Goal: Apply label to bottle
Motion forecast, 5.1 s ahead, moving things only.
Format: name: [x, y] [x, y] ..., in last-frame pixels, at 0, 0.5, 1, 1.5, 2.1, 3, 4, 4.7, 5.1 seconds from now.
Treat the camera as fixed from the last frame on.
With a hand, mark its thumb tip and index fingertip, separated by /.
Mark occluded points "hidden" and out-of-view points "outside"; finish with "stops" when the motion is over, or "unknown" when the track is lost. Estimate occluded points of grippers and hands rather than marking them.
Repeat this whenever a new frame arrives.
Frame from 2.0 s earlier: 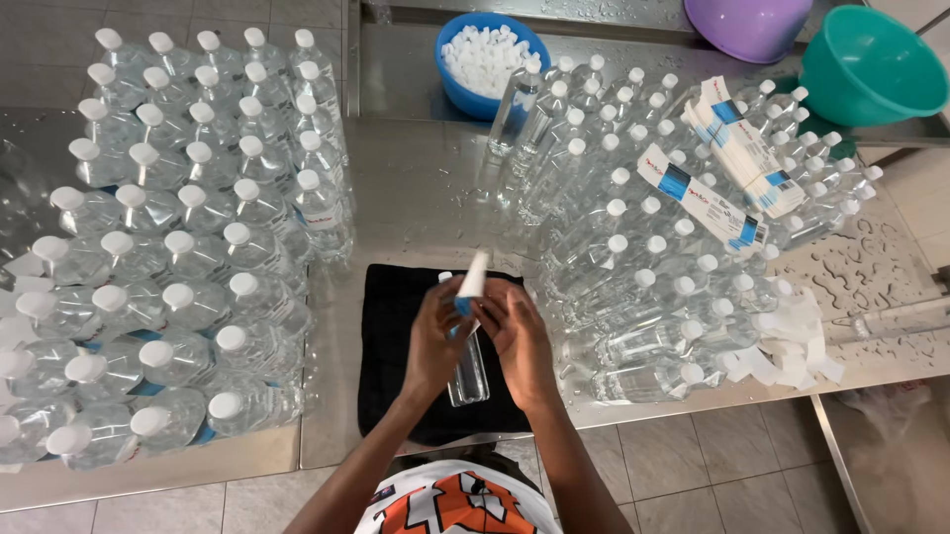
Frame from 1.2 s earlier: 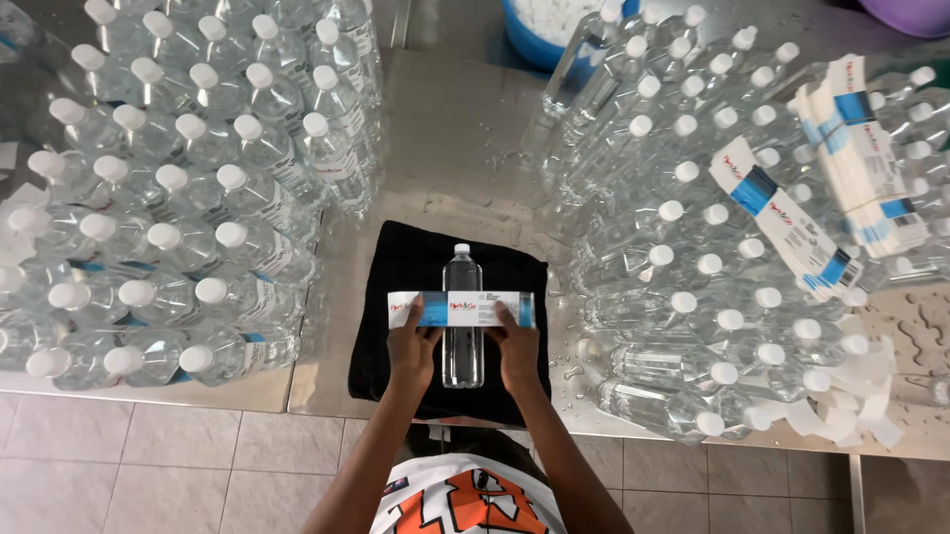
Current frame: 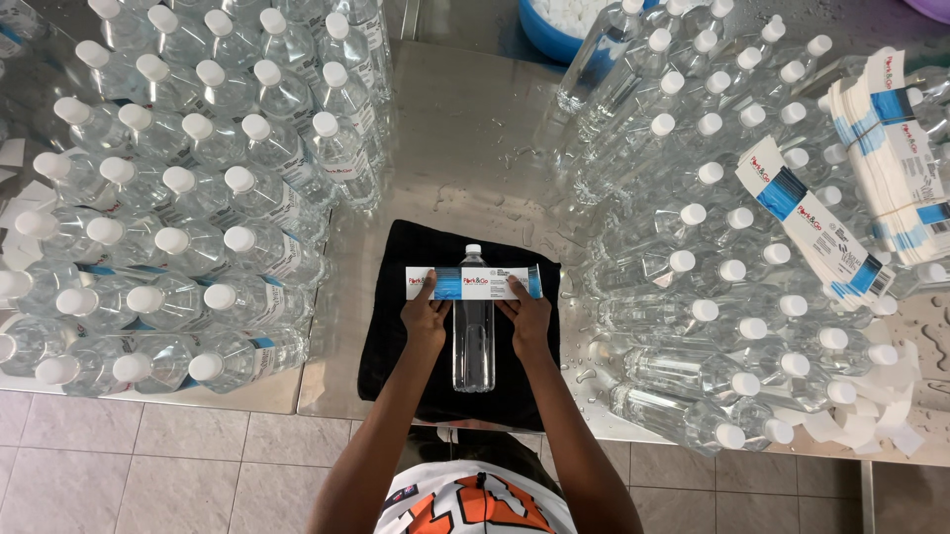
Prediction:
clear water bottle with white cap: [473, 323] [473, 323] [473, 323] [493, 287] [492, 294] [495, 304] [491, 298] [493, 299] [491, 289]
blue and white bottle label: [473, 283] [473, 284] [473, 285] [498, 288] [493, 308] [486, 327] [495, 332] [502, 333] [500, 322]
left hand: [438, 272]/[426, 286] [437, 273]/[422, 292] [441, 274]/[428, 284] [456, 258]/[464, 242] [469, 297]/[472, 266] [501, 356]/[471, 299] [510, 356]/[471, 320] stops
right hand: [510, 282]/[514, 281] [509, 282]/[514, 279] [502, 282]/[525, 293] [533, 263]/[525, 257] [528, 280]/[524, 271] [523, 341]/[530, 299] [545, 304]/[506, 269] [546, 290]/[489, 294] [530, 272]/[479, 284]

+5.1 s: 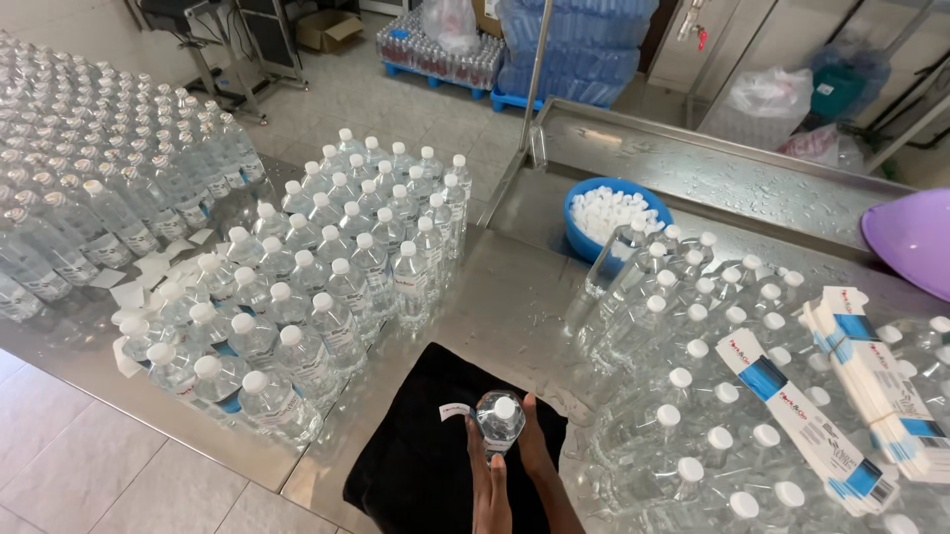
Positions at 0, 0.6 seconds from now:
left hand: [498, 462]/[471, 427] [471, 427]/[474, 395]
right hand: [533, 402]/[488, 407] [493, 414]/[505, 407]

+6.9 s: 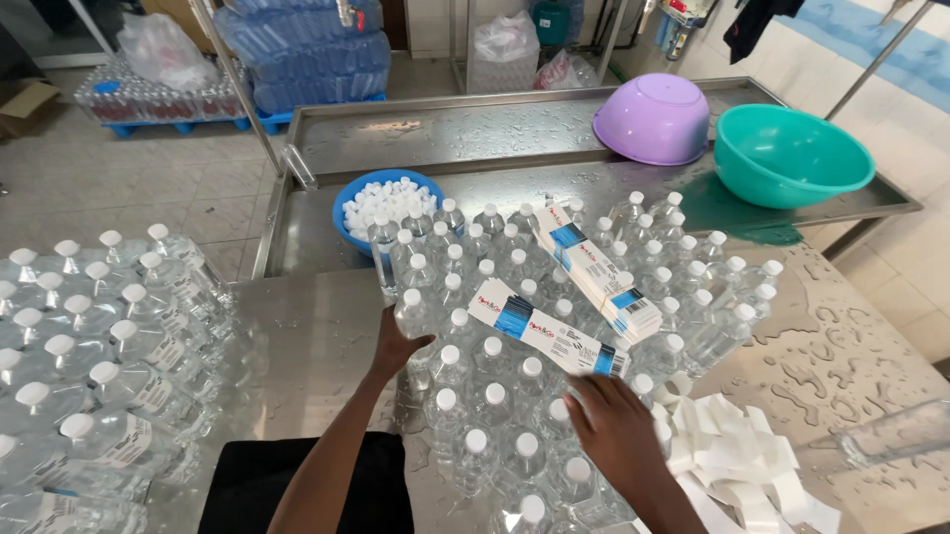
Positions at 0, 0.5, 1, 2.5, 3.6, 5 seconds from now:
clear water bottle with white cap: [414, 329] [304, 428] [327, 501] outside stops
blue and white bottle label: [548, 331] [552, 333] [546, 332] outside outside outside
left hand: [445, 337]/[403, 297] [291, 431]/[259, 412] [334, 502]/[310, 521] outside outside outside
right hand: [571, 408]/[570, 389] [531, 347]/[530, 339] [526, 339]/[523, 341] outside outside outside

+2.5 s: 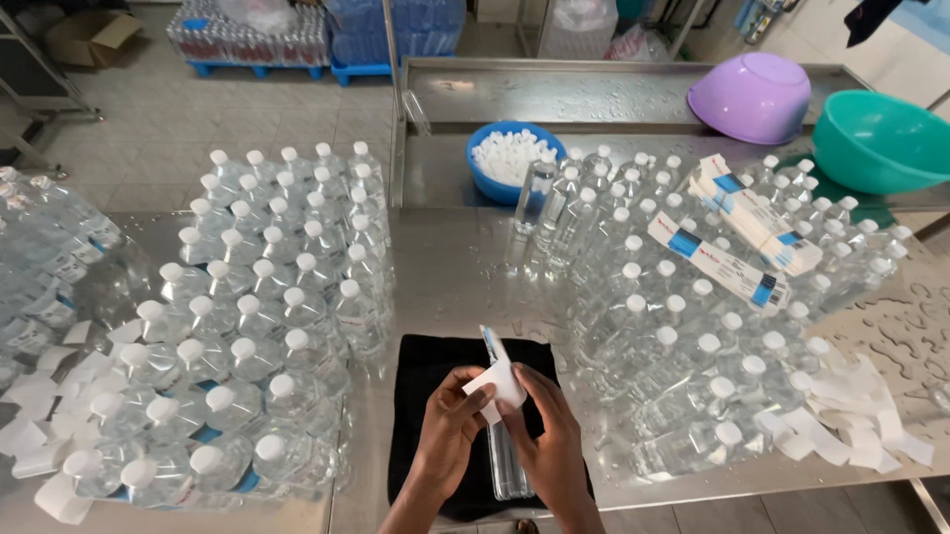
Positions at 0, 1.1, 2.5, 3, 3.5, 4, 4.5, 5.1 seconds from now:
blue and white bottle label: [497, 374] [511, 415] [484, 414] [518, 433] [678, 439] [560, 399] [643, 397] [497, 309]
white backing paper strip: hidden hidden hidden [576, 411] [893, 435] [887, 411] hidden hidden
left hand: [492, 395]/[487, 388] [513, 416]/[518, 398] [446, 432]/[455, 405] [468, 434]/[471, 420] [532, 442]/[532, 420] [529, 406]/[528, 379] [585, 389]/[580, 367] [478, 345]/[456, 313]
right hand: [504, 414]/[515, 377] [548, 424]/[529, 422] [578, 409]/[517, 388] [565, 412]/[540, 403] [867, 426]/[846, 416] [890, 418]/[873, 417] [730, 459]/[700, 387] [674, 439]/[641, 426]

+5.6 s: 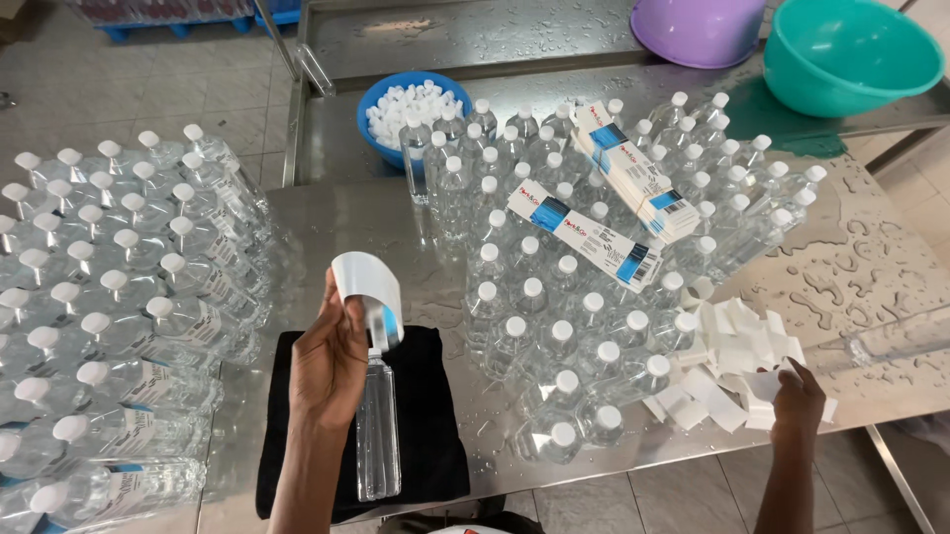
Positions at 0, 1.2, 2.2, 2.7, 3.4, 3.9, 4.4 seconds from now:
blue and white bottle label: [370, 291] [288, 374] [229, 444] [195, 474] [154, 478] [200, 479] [237, 442]
small white backing paper piece: hidden hidden hidden hidden hidden [156, 441] outside
left hand: [341, 310]/[339, 279] [219, 358]/[228, 330] [213, 462]/[216, 445] [182, 483]/[203, 463] [78, 494]/[126, 443] [142, 447]/[148, 418] outside
right hand: [783, 377]/[783, 358] [367, 407]/[324, 403] [248, 457]/[249, 445] [184, 491]/[190, 483] [194, 471]/[192, 460] [212, 470]/[210, 461] [259, 439]/[261, 418]

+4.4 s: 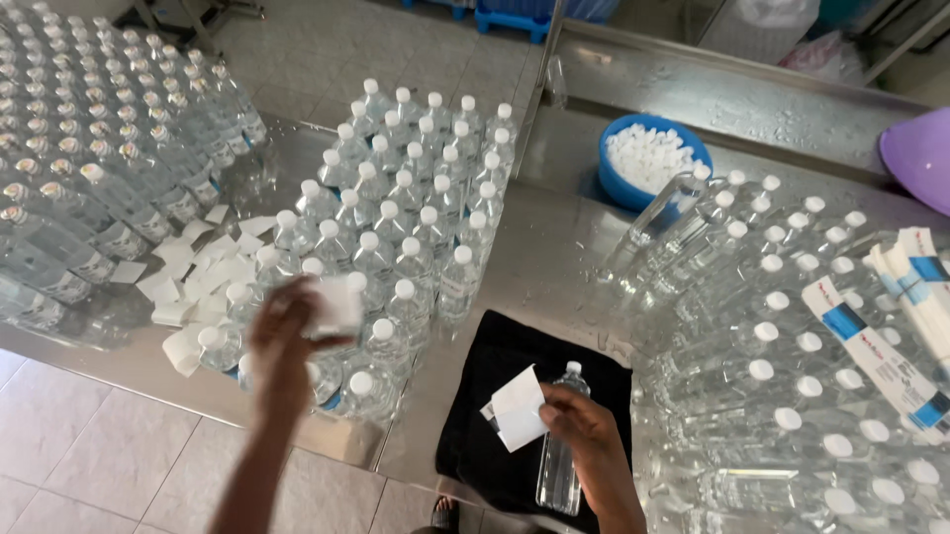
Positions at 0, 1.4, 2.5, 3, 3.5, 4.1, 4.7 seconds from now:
blue and white bottle label: [517, 409] [610, 403] [578, 409] stops
left hand: [314, 309]/[316, 292] [574, 434]/[572, 430] [540, 404]/[529, 393] [554, 403]/[541, 398] [555, 405]/[545, 405] stops
right hand: [546, 420]/[538, 398] [588, 466]/[590, 431] [611, 413]/[607, 418] [617, 423]/[607, 426] [621, 408]/[616, 429] [616, 414]/[609, 425] [613, 413]/[609, 422]

